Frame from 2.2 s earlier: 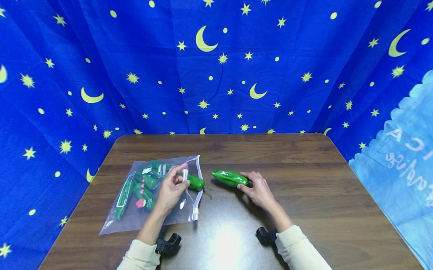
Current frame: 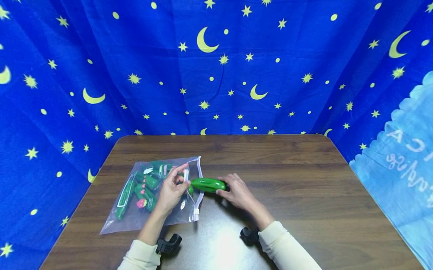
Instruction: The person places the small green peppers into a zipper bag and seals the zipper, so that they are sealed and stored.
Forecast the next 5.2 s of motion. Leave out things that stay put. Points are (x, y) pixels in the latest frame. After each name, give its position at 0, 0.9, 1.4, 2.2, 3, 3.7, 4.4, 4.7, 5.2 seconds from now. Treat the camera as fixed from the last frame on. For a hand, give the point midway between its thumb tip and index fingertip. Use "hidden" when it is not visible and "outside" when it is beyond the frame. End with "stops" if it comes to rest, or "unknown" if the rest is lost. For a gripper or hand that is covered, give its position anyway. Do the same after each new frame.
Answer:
small green pepper: (209, 185) (200, 183) (196, 184) (191, 183) (193, 183) (193, 184) (192, 183) stops
right hand: (216, 186) (205, 184) (201, 185) (195, 185) (206, 178) (212, 181) (203, 184) (201, 185) (193, 185)

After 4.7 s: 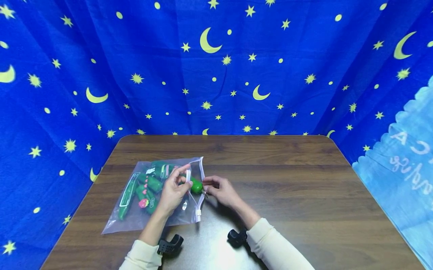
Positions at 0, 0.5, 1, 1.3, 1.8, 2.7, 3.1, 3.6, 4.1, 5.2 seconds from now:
small green pepper: (194, 184) (192, 186) hidden hidden hidden hidden hidden hidden (181, 188) (181, 188)
left hand: (189, 174) (189, 174) (189, 174) (188, 174) (189, 174) (191, 175) (191, 175) (185, 177) (176, 193) (186, 225)
right hand: (202, 185) (195, 186) (190, 190) (193, 187) (204, 188) (202, 211) (198, 217) stops

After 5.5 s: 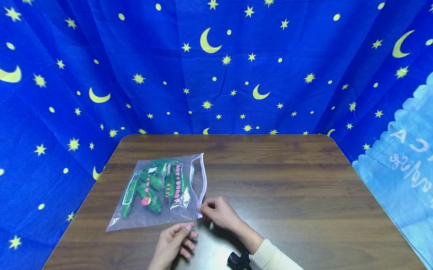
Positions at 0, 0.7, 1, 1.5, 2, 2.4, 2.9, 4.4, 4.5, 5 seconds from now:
left hand: (191, 227) (195, 223) (195, 221) (194, 219) (193, 217) (194, 217) (193, 220) stops
right hand: (199, 212) (198, 212) (198, 212) (198, 213) (198, 214) (197, 214) (197, 214) (195, 201) (195, 200) (195, 196)

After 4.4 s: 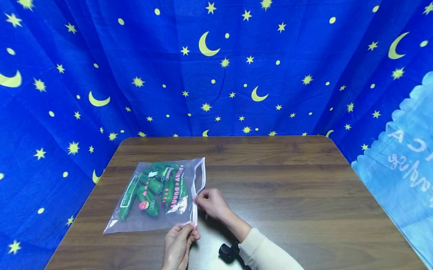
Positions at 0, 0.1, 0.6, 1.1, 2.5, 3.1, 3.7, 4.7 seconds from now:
right hand: (195, 203) (195, 202) (194, 198) (194, 194) (196, 184) (197, 178) (197, 172) (197, 165)

